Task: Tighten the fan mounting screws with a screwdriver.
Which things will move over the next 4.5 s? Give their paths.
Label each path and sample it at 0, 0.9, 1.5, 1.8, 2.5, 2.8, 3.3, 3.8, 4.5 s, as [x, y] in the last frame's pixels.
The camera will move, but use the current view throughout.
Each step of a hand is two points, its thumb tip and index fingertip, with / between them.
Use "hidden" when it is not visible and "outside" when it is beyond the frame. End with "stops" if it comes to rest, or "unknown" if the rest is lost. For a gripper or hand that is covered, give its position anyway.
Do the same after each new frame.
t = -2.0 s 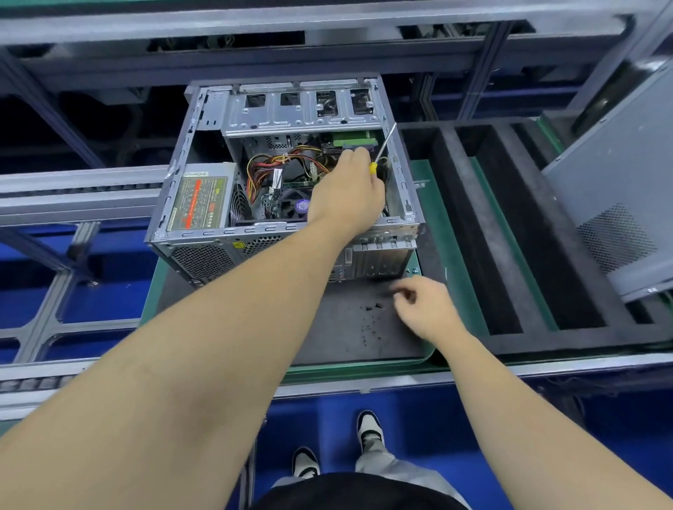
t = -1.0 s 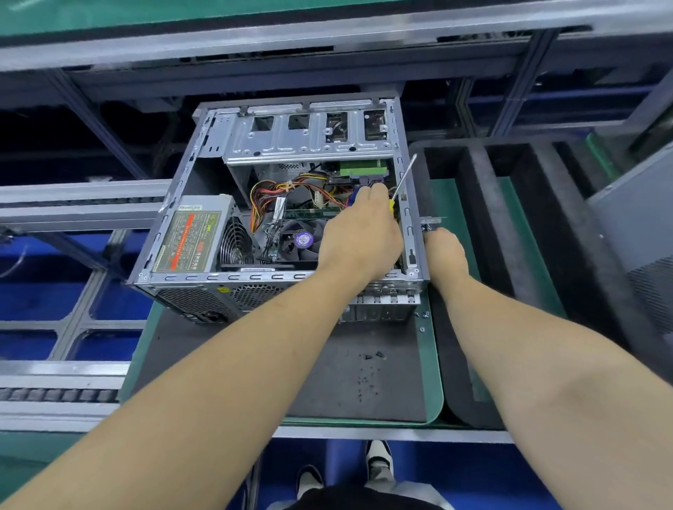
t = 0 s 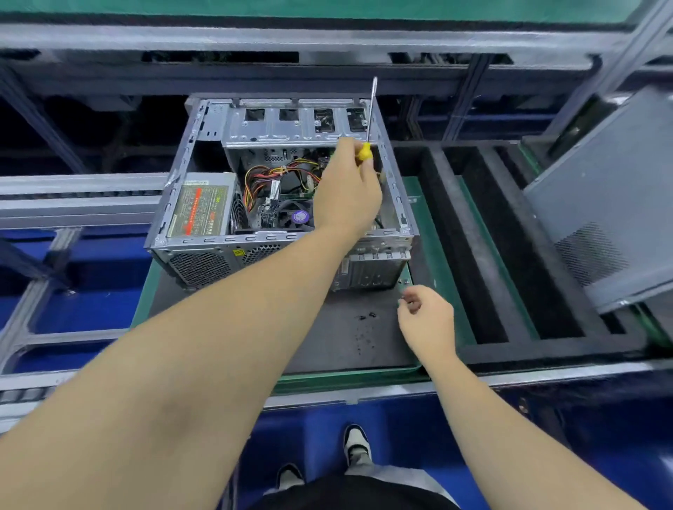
yellow and black screwdriver: [366, 150] [280, 346] [274, 347] [273, 347] [309, 343] [307, 339] stops
small black screw: hidden [320, 296] [312, 297] [307, 303] hidden hidden hidden [306, 277] hidden
left hand: [364, 159]/[362, 157] [278, 352]/[280, 355] [272, 355]/[276, 353] [273, 355]/[275, 352] [315, 342]/[311, 340] [313, 337]/[314, 328] [314, 336]/[315, 326] [315, 335]/[316, 328] [269, 243]/[274, 253]
right hand: [403, 303]/[400, 294] [325, 301]/[319, 295] [311, 295]/[307, 299] [302, 298]/[303, 304] [302, 284]/[295, 294] [305, 282]/[296, 294] [307, 281]/[298, 296] [306, 305]/[305, 311] [296, 366]/[298, 375]

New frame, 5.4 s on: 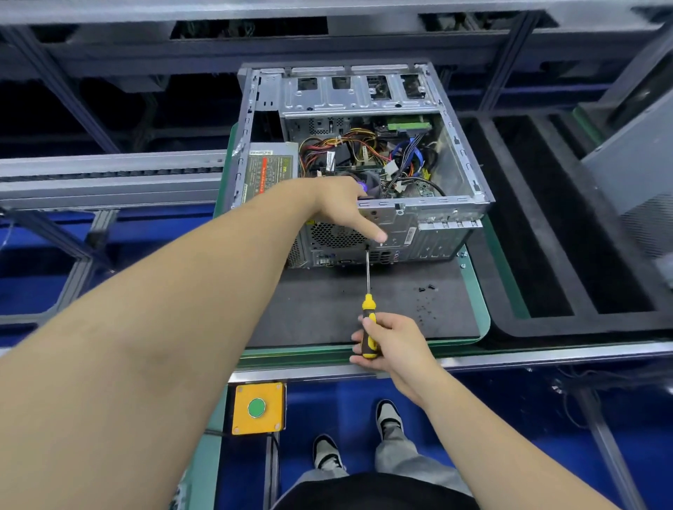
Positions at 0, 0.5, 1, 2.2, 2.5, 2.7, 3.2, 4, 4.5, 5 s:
yellow and black screwdriver: [369, 305] [368, 305] [381, 296] [383, 297] [373, 297] [388, 297] [388, 294] stops
left hand: [384, 232]/[361, 207] [360, 235]/[344, 219] [358, 233]/[343, 213] [360, 235]/[347, 217] [356, 234]/[342, 220] [357, 235]/[342, 220] [361, 232]/[356, 191] [359, 233]/[352, 208] [359, 233]/[353, 199] [358, 234]/[350, 203]
right hand: [365, 322]/[356, 326] [358, 315]/[349, 320] [384, 291]/[371, 307] [377, 301]/[383, 330] [354, 300]/[363, 315] [382, 298]/[389, 330] [382, 296]/[385, 323] [374, 292]/[385, 316] [375, 292]/[382, 312] [380, 290]/[391, 312]

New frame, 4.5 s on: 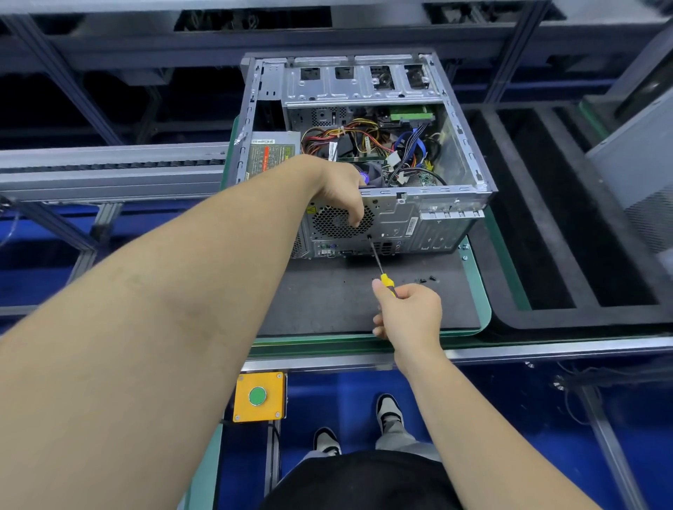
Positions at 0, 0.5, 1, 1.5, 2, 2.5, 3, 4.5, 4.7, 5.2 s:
yellow and black screwdriver: [386, 281] [388, 280] [384, 280] [381, 281] [383, 281] [383, 281] [378, 283] hidden [485, 245] [482, 247]
left hand: [360, 223]/[355, 190] [360, 224]/[352, 194] [359, 222]/[353, 188] [359, 223]/[354, 193] [359, 222]/[355, 198] [359, 220]/[356, 189] [358, 225]/[348, 204] [526, 237]/[511, 235] [461, 275]/[449, 277] [431, 265]/[421, 270]
right hand: [376, 281]/[383, 301] [381, 280]/[391, 302] [377, 277]/[384, 302] [371, 282]/[374, 300] [369, 283]/[383, 298] [372, 286]/[385, 303] [370, 274]/[371, 289] [483, 258]/[483, 267] [479, 254]/[485, 259] [474, 251]/[489, 253]

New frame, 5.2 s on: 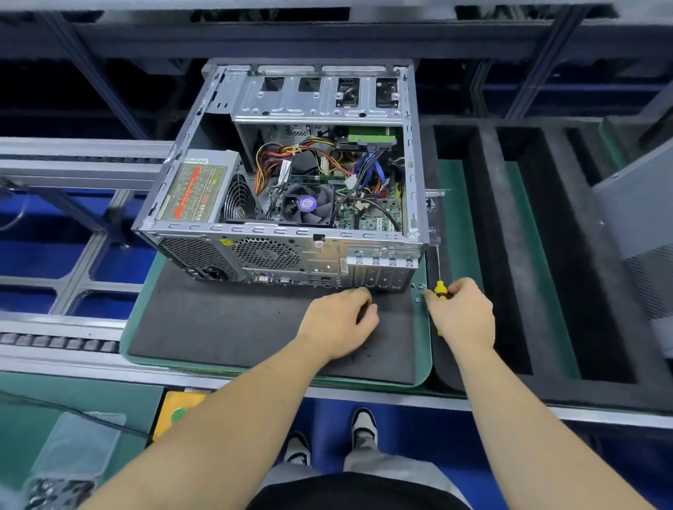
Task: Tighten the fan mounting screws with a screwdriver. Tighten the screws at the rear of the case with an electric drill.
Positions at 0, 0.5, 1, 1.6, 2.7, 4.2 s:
yellow and black screwdriver: [441, 289] [433, 275] [16, 466] outside outside hidden
black electric screwdriver: hidden hidden outside outside outside [400, 348]
left hand: [373, 306]/[366, 308] [336, 295]/[324, 311] [17, 462]/[22, 483] outside outside [366, 321]/[370, 316]
right hand: [430, 292]/[447, 296] [423, 277]/[431, 279] [5, 479]/[17, 478] outside outside [391, 372]/[399, 369]

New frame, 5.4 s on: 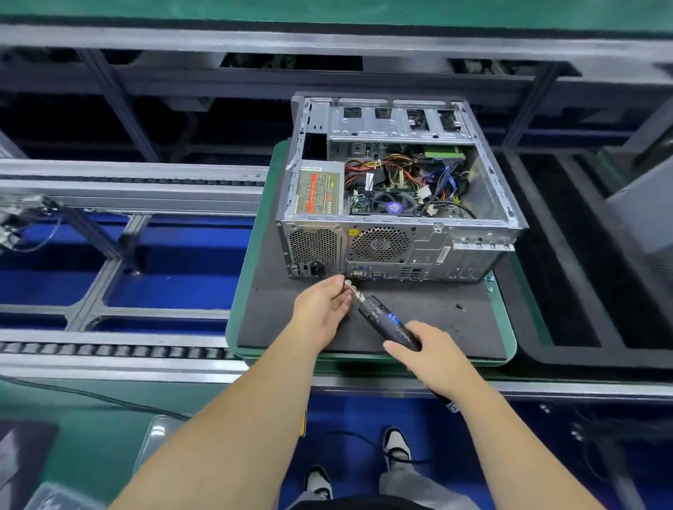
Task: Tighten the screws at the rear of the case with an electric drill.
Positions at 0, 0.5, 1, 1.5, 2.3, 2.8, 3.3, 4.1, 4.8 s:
black electric screwdriver: [397, 334] [395, 336] [399, 346] [397, 344] [378, 351] [378, 347] [372, 350] [365, 347] [372, 346]
small black screw: [346, 281] [347, 282] [348, 281] [351, 271] [351, 263] stops
left hand: [343, 284]/[345, 279] [344, 284]/[347, 282] [344, 285]/[349, 280] [345, 278]/[354, 278] [398, 226]/[344, 232] [397, 226]/[352, 233] [398, 225]/[347, 230] stops
right hand: [386, 343]/[404, 350] [385, 345]/[404, 354] [384, 349]/[398, 360] [378, 335]/[388, 348] [360, 343]/[365, 349] [359, 340]/[363, 344] [351, 339]/[356, 344] [339, 355]/[344, 340] [351, 350]/[358, 340]

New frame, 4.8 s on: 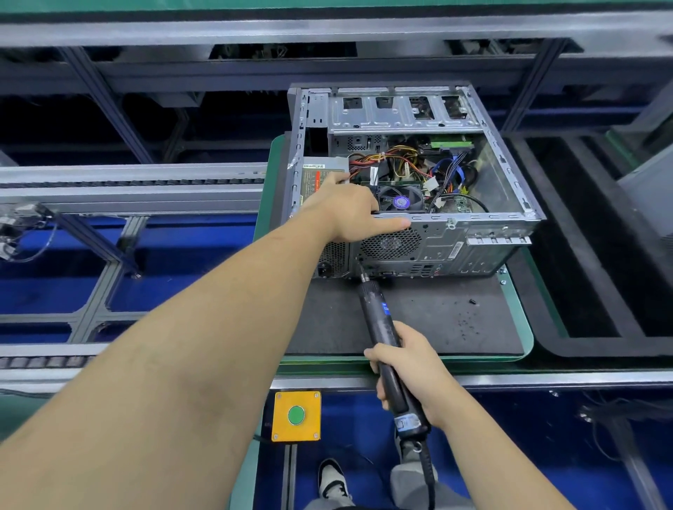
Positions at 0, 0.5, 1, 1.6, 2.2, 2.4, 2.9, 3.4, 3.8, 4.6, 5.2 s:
black electric screwdriver: [387, 349] [433, 370] [448, 373] [411, 371] [401, 367] [400, 364] [398, 368] [399, 365] [401, 344] [391, 339] [388, 334]
small black screw: hidden [474, 301] [413, 291] [345, 279] [350, 283] [353, 279] [358, 271] [366, 260] [367, 237] [371, 232] [372, 233]
left hand: [409, 222]/[353, 232] [456, 297]/[455, 293] [463, 298]/[464, 299] [346, 282]/[348, 283] [351, 288]/[356, 287] [354, 283]/[358, 282] [361, 275]/[365, 275] [366, 262]/[373, 264] [369, 242]/[375, 244] [341, 205]/[347, 216] [356, 242]/[356, 218]
right hand: [366, 354]/[373, 343] [408, 369]/[413, 358] [423, 374]/[422, 360] [391, 379]/[399, 372] [380, 375]/[387, 367] [379, 372]/[386, 364] [377, 372]/[384, 367] [375, 361]/[379, 354] [374, 338]/[380, 332] [350, 342]/[360, 329] [348, 343]/[360, 321]

